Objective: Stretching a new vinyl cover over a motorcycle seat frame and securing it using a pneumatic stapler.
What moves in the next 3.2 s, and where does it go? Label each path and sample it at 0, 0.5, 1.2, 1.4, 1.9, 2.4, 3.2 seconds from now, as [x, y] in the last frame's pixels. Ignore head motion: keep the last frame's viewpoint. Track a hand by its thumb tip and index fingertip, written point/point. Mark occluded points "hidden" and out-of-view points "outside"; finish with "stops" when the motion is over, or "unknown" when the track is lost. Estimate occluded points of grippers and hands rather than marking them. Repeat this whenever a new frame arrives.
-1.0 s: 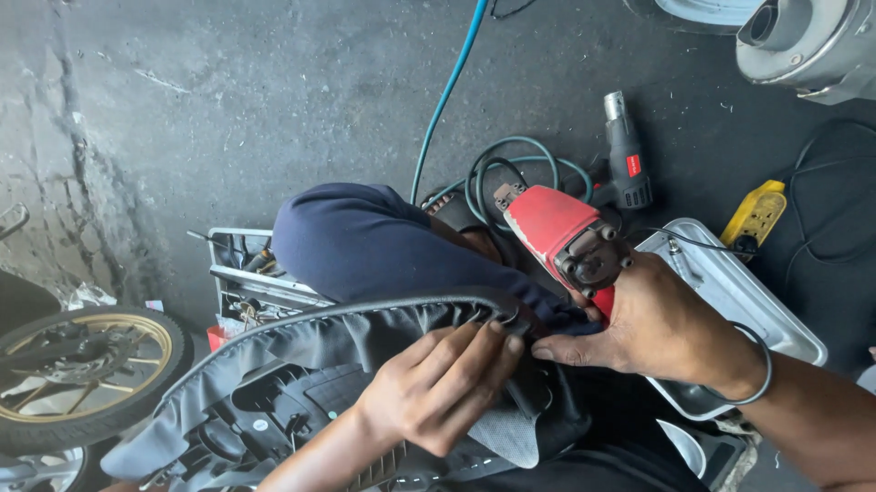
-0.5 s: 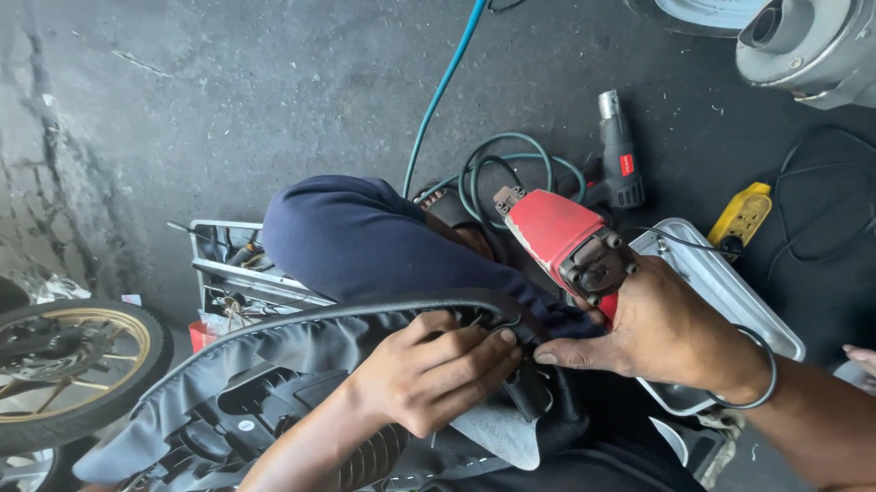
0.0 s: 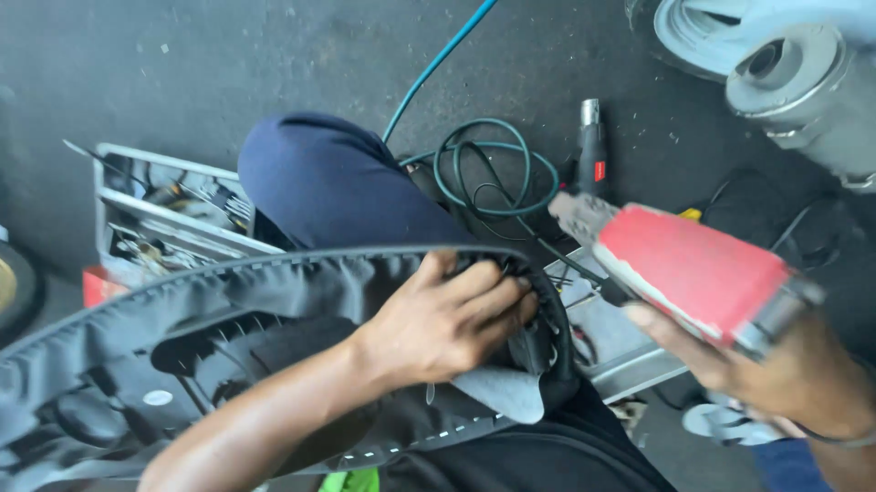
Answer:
red pneumatic stapler: [684, 277] [688, 347] [672, 340] [655, 346] [683, 211] [597, 213] [584, 224]
motorcycle seat with black vinyl cover: [281, 366] [274, 369] [291, 355] [291, 358] [271, 380] [326, 371] [349, 364]
left hand: [509, 316]/[531, 298] [515, 295]/[491, 307] [513, 295]/[500, 305] [513, 299]/[500, 308] [510, 337]/[527, 318] [536, 341]/[548, 313] [550, 333]/[563, 304]
right hand: [651, 346]/[683, 324] [728, 383]/[673, 295] [802, 384]/[722, 306] [770, 377]/[705, 313] [617, 302]/[655, 280] [553, 310]/[608, 289] [547, 310]/[597, 290]

